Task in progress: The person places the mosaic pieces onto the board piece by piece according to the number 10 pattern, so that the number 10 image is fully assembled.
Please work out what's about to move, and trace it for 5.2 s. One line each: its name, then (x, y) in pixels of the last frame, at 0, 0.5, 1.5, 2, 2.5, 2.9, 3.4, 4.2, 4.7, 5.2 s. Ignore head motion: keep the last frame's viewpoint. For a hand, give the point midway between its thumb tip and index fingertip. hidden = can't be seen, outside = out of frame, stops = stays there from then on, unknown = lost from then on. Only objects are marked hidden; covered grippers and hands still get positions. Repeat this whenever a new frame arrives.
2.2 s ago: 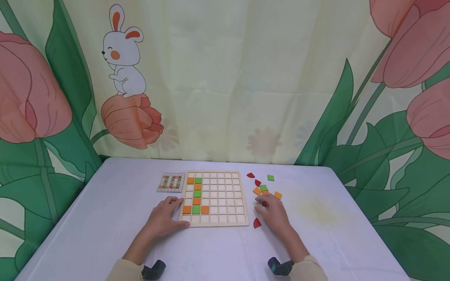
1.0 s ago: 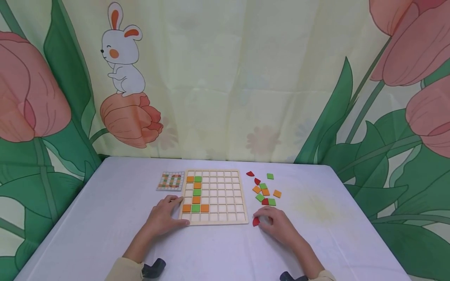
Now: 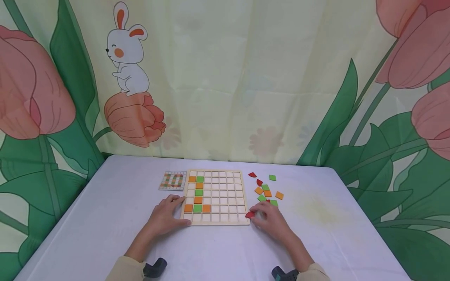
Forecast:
red quarter-circle tile: (250, 215) (246, 211) (227, 194) (221, 189) (218, 184) (215, 181) stops
right hand: (252, 217) (249, 213) (229, 195) (224, 191) (221, 186) (219, 182) (219, 182) (240, 185) (256, 190) (260, 192)

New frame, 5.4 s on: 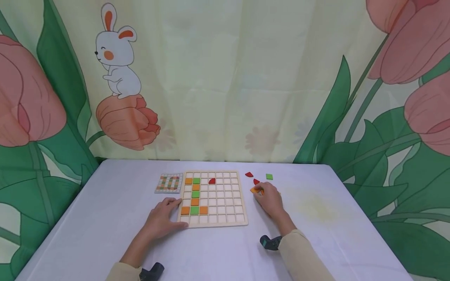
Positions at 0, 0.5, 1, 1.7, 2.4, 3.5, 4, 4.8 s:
orange square tile: (255, 190) (249, 189) (236, 185) (220, 180) stops
right hand: (257, 192) (250, 190) (238, 186) (223, 181) (219, 182) (234, 181) (249, 180) (253, 184)

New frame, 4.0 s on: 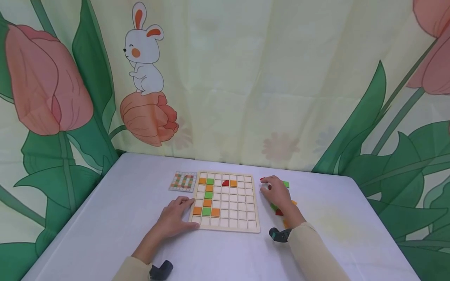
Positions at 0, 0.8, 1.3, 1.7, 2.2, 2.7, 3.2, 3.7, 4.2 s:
red quarter-circle tile: (270, 189) (267, 188) (266, 191) (266, 190) (264, 193) (265, 192) (256, 188) (246, 184) (240, 184)
right hand: (263, 186) (267, 190) (268, 192) (268, 190) (268, 189) (265, 195) (257, 190) (246, 187) (243, 185)

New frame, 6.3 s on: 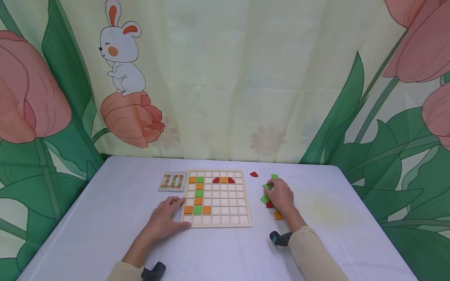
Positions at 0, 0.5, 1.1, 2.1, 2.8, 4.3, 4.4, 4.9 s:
green square tile: (266, 187) (259, 187) (242, 187) (231, 187) stops
green square tile: (264, 200) (264, 200) hidden hidden hidden (252, 196) (248, 195) (234, 191)
right hand: (269, 188) (261, 187) (243, 188) (236, 189) (258, 192) (252, 196) (250, 195) (237, 193)

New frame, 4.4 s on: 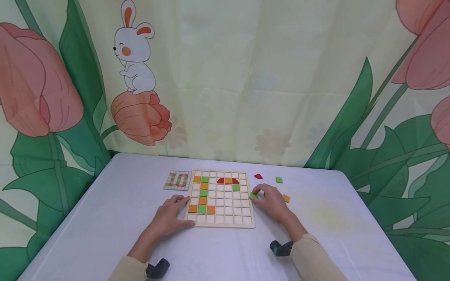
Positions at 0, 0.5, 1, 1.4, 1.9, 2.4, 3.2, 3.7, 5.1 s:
green square tile: (252, 196) (238, 192) (230, 190) (224, 188) (219, 187) stops
right hand: (254, 197) (241, 194) (232, 192) (226, 191) (221, 189) (223, 188) (241, 190) (265, 199) (274, 197)

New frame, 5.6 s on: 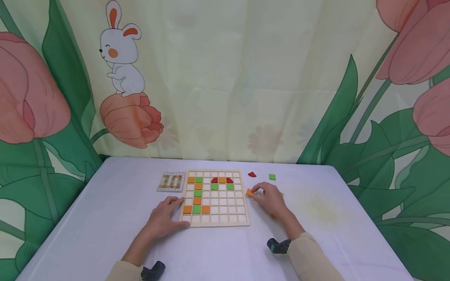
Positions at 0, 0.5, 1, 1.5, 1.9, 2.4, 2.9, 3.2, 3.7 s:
orange square tile: (251, 193) (235, 194) (230, 193) stops
orange square tile: (280, 195) (280, 195) (280, 195) (280, 195) (280, 195) (280, 195) (279, 195) (278, 195) (267, 195)
right hand: (254, 194) (238, 196) (233, 196) (240, 194) (254, 193) (274, 195) (283, 198) (282, 197) (271, 196)

